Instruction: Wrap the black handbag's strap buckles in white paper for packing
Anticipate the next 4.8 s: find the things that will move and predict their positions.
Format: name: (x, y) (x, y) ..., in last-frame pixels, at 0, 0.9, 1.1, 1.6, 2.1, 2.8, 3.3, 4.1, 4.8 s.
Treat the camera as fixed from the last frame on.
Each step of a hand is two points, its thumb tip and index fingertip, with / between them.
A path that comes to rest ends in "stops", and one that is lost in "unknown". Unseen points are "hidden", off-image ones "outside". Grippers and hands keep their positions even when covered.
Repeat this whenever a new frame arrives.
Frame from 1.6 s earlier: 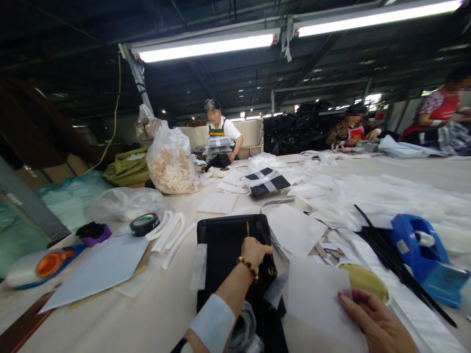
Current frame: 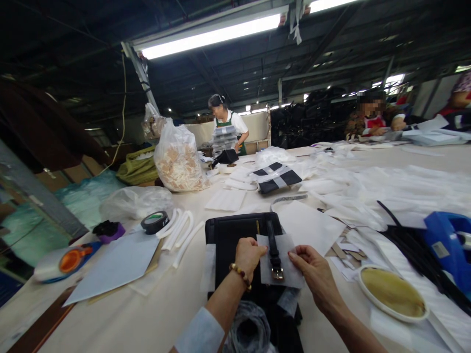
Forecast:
white wrapping paper sheet: (280, 261) (282, 258) (283, 258) (282, 259) (284, 259) (282, 260) (284, 260) (286, 259) (276, 249)
left hand: (266, 249)/(260, 252) (274, 248)/(269, 251) (273, 250)/(272, 253) (277, 242)/(273, 250) (278, 255)/(272, 244) (280, 255)/(278, 246) (279, 255)/(280, 251) (281, 256)/(285, 250) (283, 254)/(283, 242)
right hand: (288, 252)/(293, 256) (282, 248)/(282, 249) (281, 249)/(282, 251) (281, 250)/(280, 250) (284, 250)/(283, 251) (277, 246)/(277, 248) (274, 242)/(279, 252) (272, 242)/(278, 247) (273, 228)/(276, 242)

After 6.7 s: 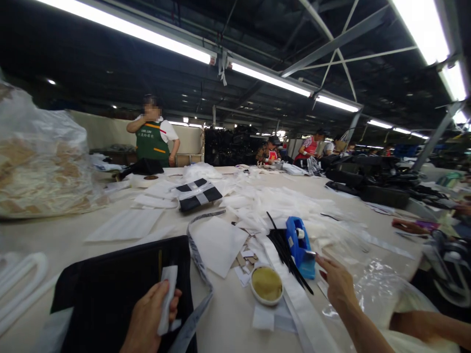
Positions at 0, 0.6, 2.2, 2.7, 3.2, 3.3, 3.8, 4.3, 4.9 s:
white wrapping paper sheet: (168, 298) (171, 294) hidden (179, 276) (183, 276) (170, 279) (178, 276) (185, 272) (176, 279)
piece of clear tape: (311, 254) (292, 262) hidden hidden (135, 302) (156, 284) (173, 274) hidden hidden
right hand: (315, 257)/(314, 260) (292, 270)/(294, 273) unknown

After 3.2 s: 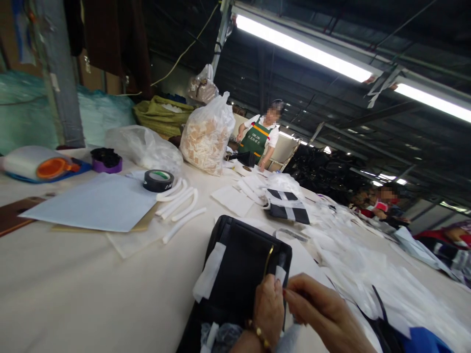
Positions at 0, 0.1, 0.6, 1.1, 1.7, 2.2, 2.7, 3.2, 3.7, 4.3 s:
white wrapping paper sheet: (280, 281) (279, 279) (277, 279) (279, 278) (276, 280) (276, 296) (278, 295) (275, 294) (282, 295) (287, 298)
piece of clear tape: (283, 289) (278, 279) (276, 275) hidden hidden hidden hidden hidden hidden hidden
left hand: (276, 281)/(283, 291) (277, 281)/(284, 290) (274, 281)/(282, 286) (275, 283)/(275, 276) (276, 278)/(279, 286) (283, 277)/(283, 282) (285, 278)/(284, 285) (273, 290)/(287, 299) (294, 307)/(288, 302) (294, 306)/(294, 305)
right hand: (289, 294)/(287, 306) (279, 276)/(285, 291) (275, 270)/(282, 283) (274, 268)/(279, 280) (282, 277)/(285, 274) (282, 272)/(279, 281) (280, 269)/(280, 286) (277, 269)/(279, 281) (293, 319)/(285, 305) (287, 323)/(278, 309)

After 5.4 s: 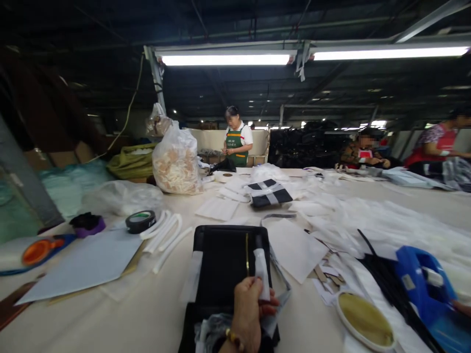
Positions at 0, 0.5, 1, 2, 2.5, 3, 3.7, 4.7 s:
piece of clear tape: hidden outside outside (262, 274) (263, 279) (263, 278) hidden hidden
left hand: (260, 278)/(268, 282) (262, 285)/(263, 283) (266, 281)/(270, 283) (267, 286)/(255, 263) (265, 280)/(259, 267) (261, 281)/(267, 276) (259, 270)/(258, 279) outside

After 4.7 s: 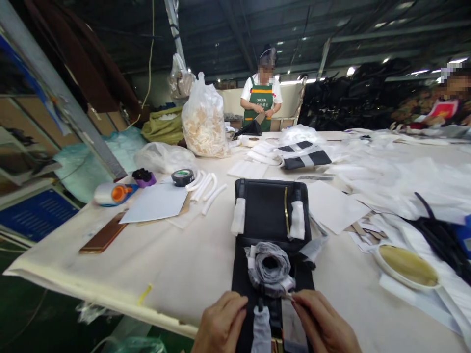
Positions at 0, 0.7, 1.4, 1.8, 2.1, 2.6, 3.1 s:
black handbag: (272, 257) (272, 257) (272, 257) (272, 257) (272, 250) (264, 228) (235, 248)
white wrapping paper sheet: (297, 220) (297, 220) (297, 220) (297, 220) (297, 220) (286, 229) (246, 255)
coiled wrapped shoulder strap: (270, 268) (267, 267) (274, 266) (276, 268) (274, 257) (250, 241) (232, 227)
left hand: (242, 311)/(253, 304) (251, 267)/(255, 257) (262, 264)/(260, 242) (267, 249)/(272, 240) (259, 247)/(264, 242) (238, 236)/(244, 234) (230, 219)/(230, 216)
right hand: (300, 310)/(293, 302) (277, 252)/(270, 253) (284, 252)/(279, 254) (276, 244)/(265, 241) (293, 221)/(294, 215) (289, 190)/(292, 193) (285, 248)/(305, 259)

